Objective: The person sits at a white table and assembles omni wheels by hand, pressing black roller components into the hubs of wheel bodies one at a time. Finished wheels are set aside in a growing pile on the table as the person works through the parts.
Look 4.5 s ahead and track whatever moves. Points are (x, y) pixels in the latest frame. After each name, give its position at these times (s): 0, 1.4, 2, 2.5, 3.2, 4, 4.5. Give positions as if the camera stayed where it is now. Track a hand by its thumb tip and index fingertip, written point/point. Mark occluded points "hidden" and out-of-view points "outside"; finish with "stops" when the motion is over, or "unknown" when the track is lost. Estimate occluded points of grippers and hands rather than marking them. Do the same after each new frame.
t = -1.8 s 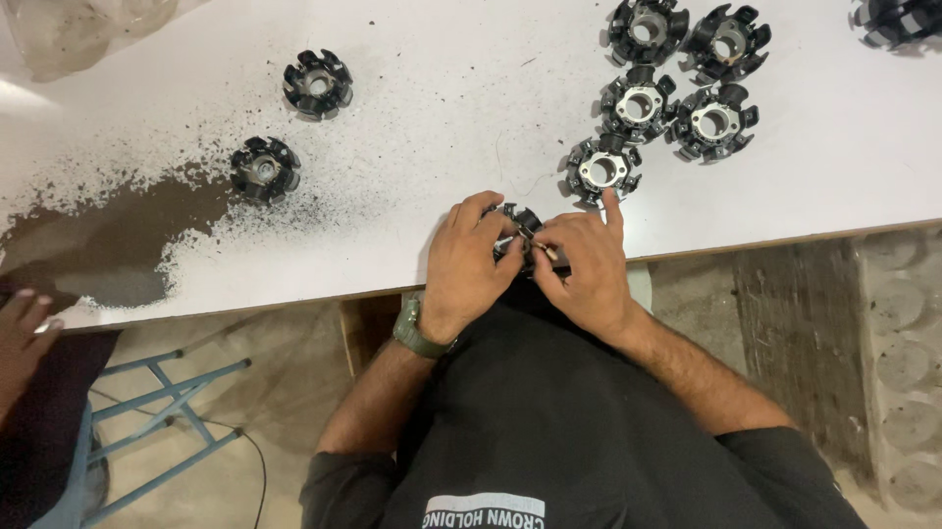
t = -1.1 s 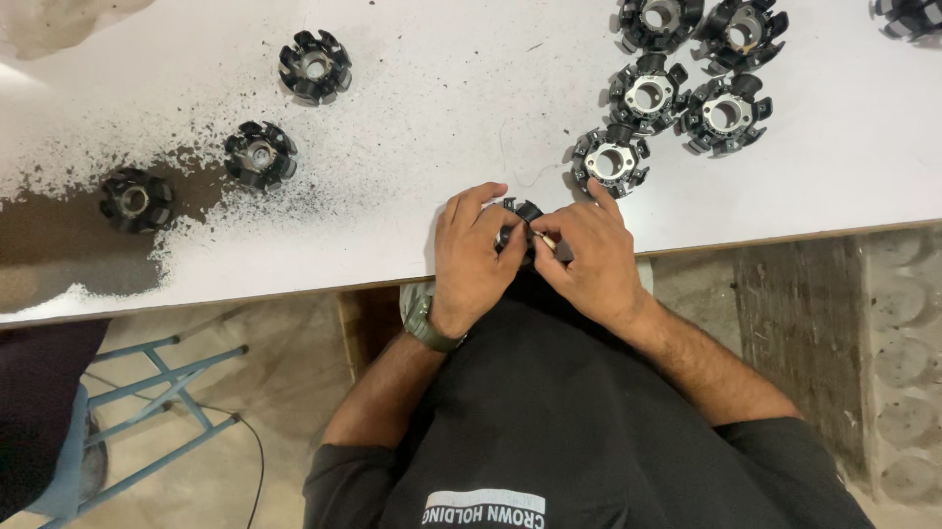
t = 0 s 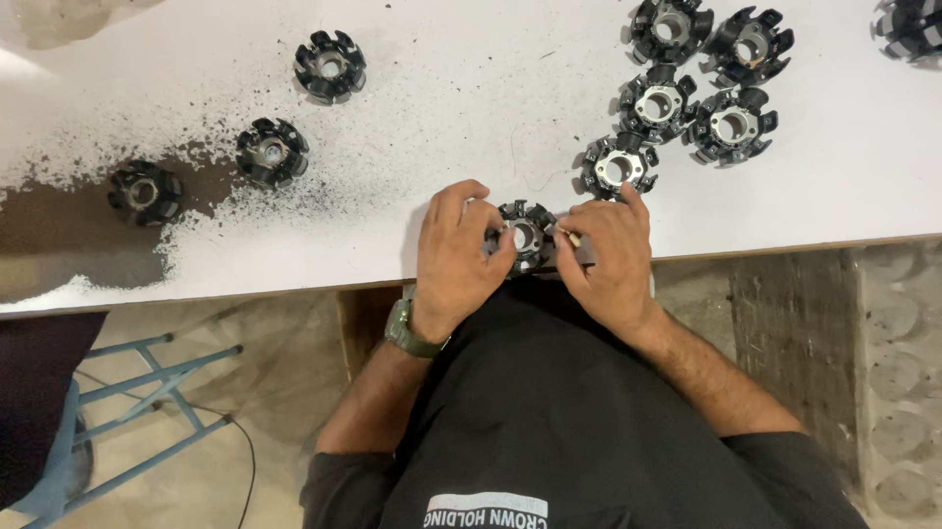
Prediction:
small blade with taped handle: (574, 240) (557, 236) (549, 250) (546, 253) (613, 196) (568, 241) (544, 247)
black wheel with metal hub: (523, 237) (520, 237) (522, 243) (521, 242) (588, 197) (624, 163) (624, 163)
black wheel with metal hub: (272, 151) (272, 151) (272, 151) (272, 151) (270, 153) (507, 236) (504, 238)
black wheel with metal hub: (618, 168) (618, 168) (618, 168) (618, 168) (649, 149) (685, 117) (685, 117)
left hand: (508, 233)/(494, 224) (502, 235)/(504, 220) (503, 229)/(503, 215) (497, 238)/(500, 223) (317, 129)/(227, 95) (532, 255)/(519, 205) (504, 239)/(499, 228)
right hand: (559, 235)/(562, 223) (545, 231)/(548, 219) (536, 250)/(536, 238) (536, 252)/(536, 241) (601, 191)/(605, 182) (559, 240)/(567, 228) (533, 246)/(533, 234)

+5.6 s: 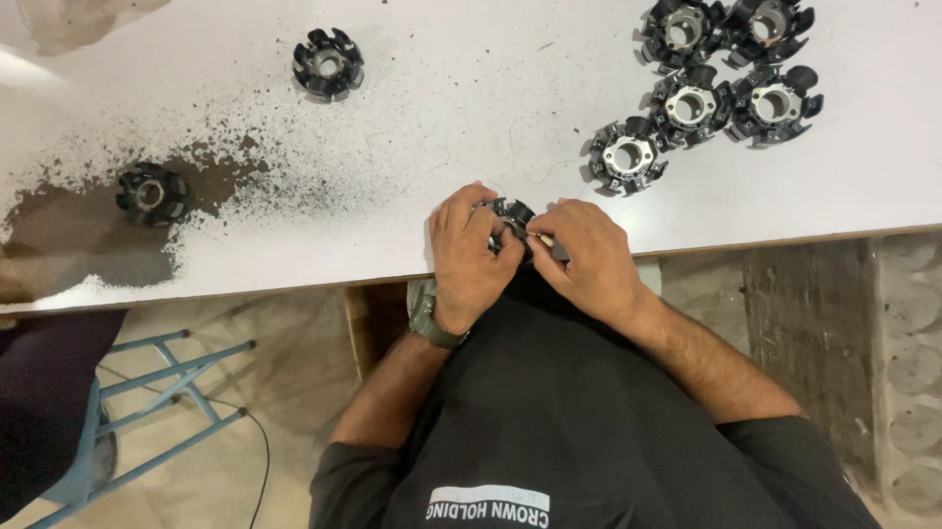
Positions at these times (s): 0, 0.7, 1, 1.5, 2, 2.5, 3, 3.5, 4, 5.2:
small blade with taped handle: (545, 241) (552, 230) (549, 232) (547, 231) (544, 228) (538, 243) (536, 249) (539, 254) (593, 166) (562, 221)
black wheel with metal hub: (506, 232) (506, 234) (507, 232) (500, 231) (503, 234) (508, 239) (509, 239) (512, 235) (552, 156) (563, 114)
black wheel with metal hub: (327, 63) (327, 63) (327, 63) (327, 63) (327, 63) (327, 63) (327, 63) (327, 63) (327, 63) (517, 230)
left hand: (506, 233)/(497, 230) (499, 227)/(482, 214) (502, 228)/(489, 216) (473, 220)/(456, 176) (490, 234)/(494, 220) (492, 227)/(493, 211) (488, 236)/(487, 226) (491, 239)/(490, 229) (434, 170)/(397, 126) (498, 267)/(512, 183)
right hand: (533, 240)/(536, 225) (537, 228)/(542, 217) (535, 227)/(537, 218) (534, 227)/(538, 218) (532, 228)/(535, 217) (522, 242)/(524, 229) (522, 246)/(523, 234) (523, 244)/(523, 234) (579, 166)/(582, 158) (560, 222)/(566, 211)

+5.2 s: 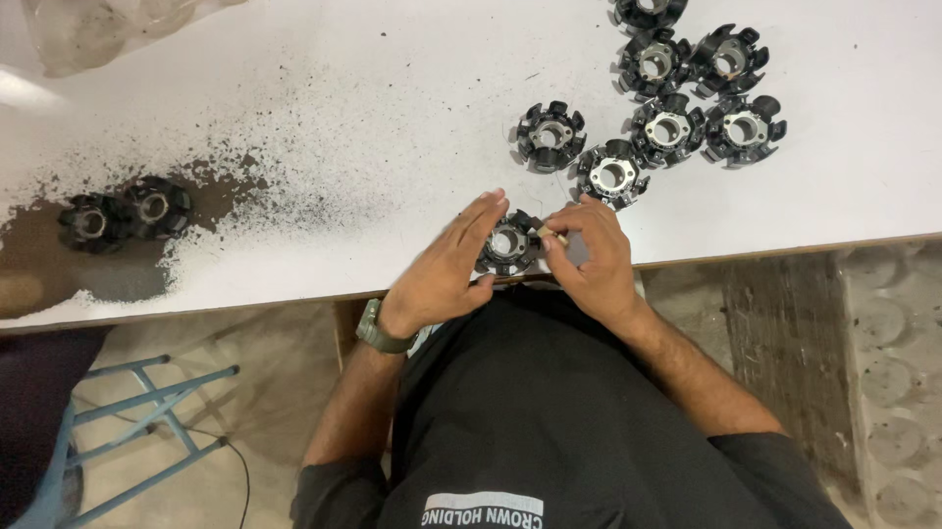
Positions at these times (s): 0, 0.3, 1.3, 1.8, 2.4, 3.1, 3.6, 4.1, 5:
small blade with taped handle: (551, 235) (543, 230) (542, 252) (535, 250) (535, 252) (538, 253) (540, 251) (544, 240) (538, 243)
left hand: (489, 280)/(502, 199) (515, 252)/(501, 237) (505, 248)/(501, 235) (509, 251)/(508, 240) (506, 251)/(504, 240) (503, 243)/(495, 244) (488, 235)/(476, 224) (497, 242)/(486, 227) (479, 233)/(480, 223)
right hand: (548, 237)/(554, 225) (533, 232)/(538, 221) (531, 253)/(534, 239) (529, 248)/(531, 235) (526, 253)/(526, 237) (526, 252)/(527, 241) (530, 250)/(533, 239) (530, 240)/(533, 229) (524, 241)/(523, 228)

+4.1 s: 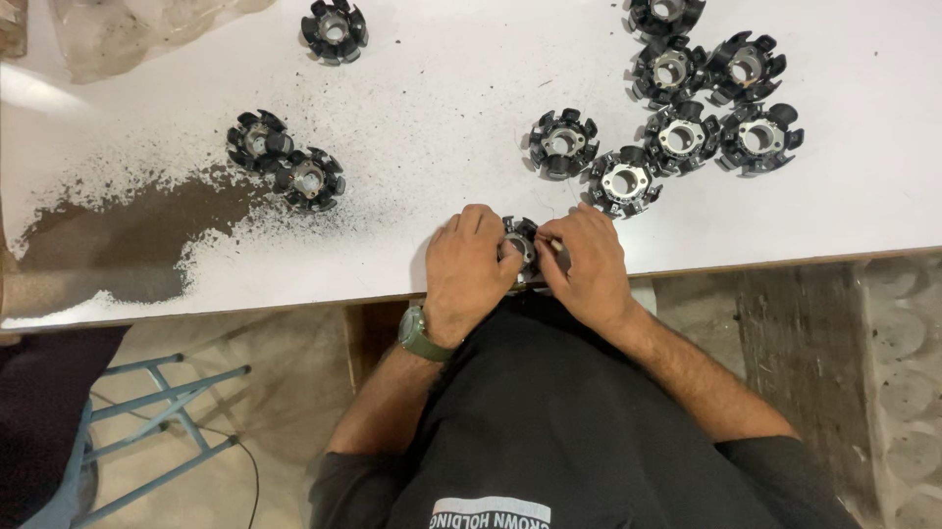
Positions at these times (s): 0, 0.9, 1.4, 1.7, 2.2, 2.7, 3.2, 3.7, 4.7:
small blade with taped handle: (555, 247) (549, 249) (547, 257) (540, 257) (537, 261) (562, 255) (560, 238) (560, 238) hidden
black wheel with metal hub: (623, 182) (623, 182) (623, 182) (623, 182) (623, 182) (623, 182) (616, 186) (661, 149) (780, 133)
black wheel with metal hub: (562, 143) (562, 143) (562, 143) (562, 143) (562, 143) (562, 143) (562, 144) (610, 130) (773, 136)
black wheel with metal hub: (517, 251) (510, 252) (513, 255) (512, 255) (513, 256) (514, 254) (540, 150) (602, 128) (769, 131)
black wheel with metal hub: (680, 138) (680, 138) (680, 138) (680, 138) (680, 138) (680, 138) (678, 140) (718, 142) (917, 47)
black wheel with metal hub: (760, 138) (760, 138) (760, 138) (760, 138) (760, 138) (760, 138) (760, 138) (751, 135) outside
left hand: (508, 247)/(497, 233) (490, 238)/(491, 229) (497, 240)/(498, 229) (497, 243)/(495, 232) (493, 251)/(493, 237) (463, 230)/(435, 194) (572, 193)/(562, 113) (628, 176)/(632, 91) (742, 210)/(802, 84)
right hand: (541, 247)/(544, 236) (535, 247)/(534, 234) (532, 258)/(534, 243) (528, 257)/(528, 243) (526, 258)/(524, 244) (549, 251)/(553, 240) (591, 230)/(614, 203) (692, 179)/(739, 142) (882, 78)/outside

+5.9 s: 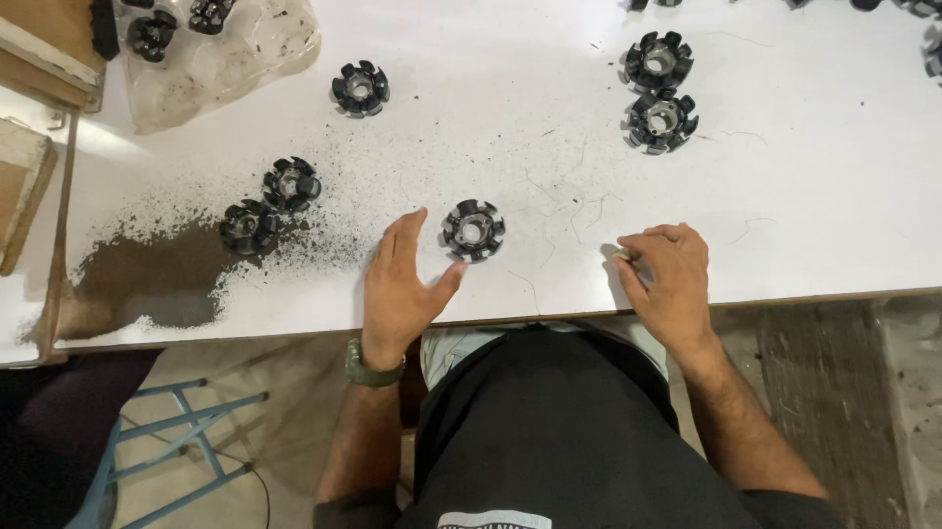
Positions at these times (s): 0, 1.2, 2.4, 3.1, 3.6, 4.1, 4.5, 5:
small blade with taped handle: (627, 256) (564, 273) (565, 292) (567, 291) (561, 294) (568, 282) (568, 277) (561, 293)
black wheel with metal hub: (473, 231) (529, 280) (533, 284) (534, 280) (533, 282) stops
left hand: (463, 267)/(420, 211) (530, 288)/(518, 280) (526, 289)/(524, 279) (528, 287)/(519, 290) (535, 287)/(525, 291) (519, 270)/(519, 259) stops
right hand: (618, 263)/(622, 243) (556, 280)/(559, 266) (555, 296)/(555, 283) (555, 295)/(559, 282) (554, 294)/(553, 283) (558, 279)/(562, 270) (554, 280)/(557, 270) (547, 296)/(549, 280)

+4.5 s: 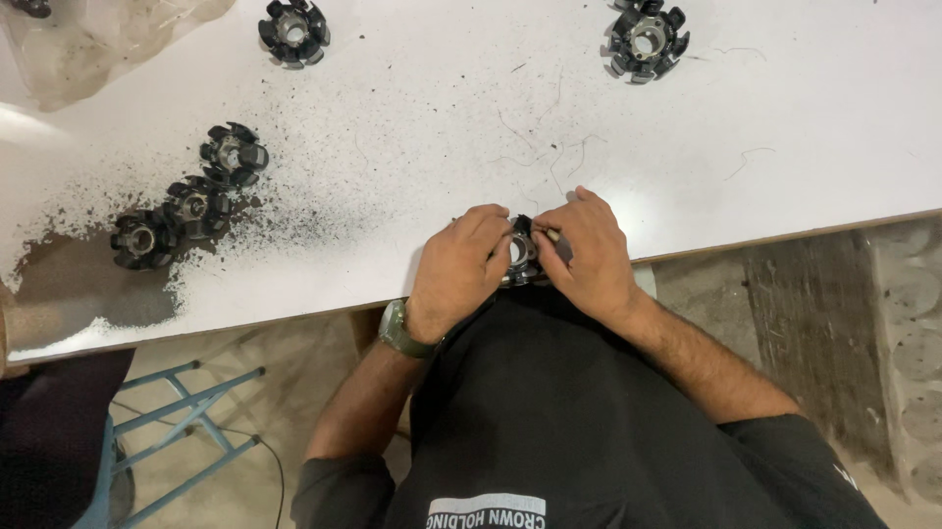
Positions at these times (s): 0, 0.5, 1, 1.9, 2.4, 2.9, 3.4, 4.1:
small blade with taped handle: (553, 237) (548, 254) (550, 251) (542, 265) (549, 274) (620, 219) (596, 222) (539, 229)
black wheel with metal hub: (517, 251) (516, 251) (519, 253) (517, 256) (520, 254) (611, 179) (630, 153) (630, 153)
black wheel with metal hub: (293, 32) (293, 32) (293, 32) (293, 32) (293, 32) (302, 46) (447, 173) (486, 226)
left hand: (505, 240)/(507, 223) (502, 237)/(502, 226) (513, 255)/(513, 239) (496, 255)/(495, 248) (502, 255)/(500, 247) (361, 42)/outside (433, 200)/(470, 120) (497, 230)/(484, 220)
right hand: (539, 237)/(541, 227) (533, 254)/(534, 239) (534, 251)/(538, 237) (528, 260)/(529, 252) (531, 263)/(531, 257) (606, 220)/(609, 208) (589, 225)/(595, 212) (532, 232)/(538, 219)

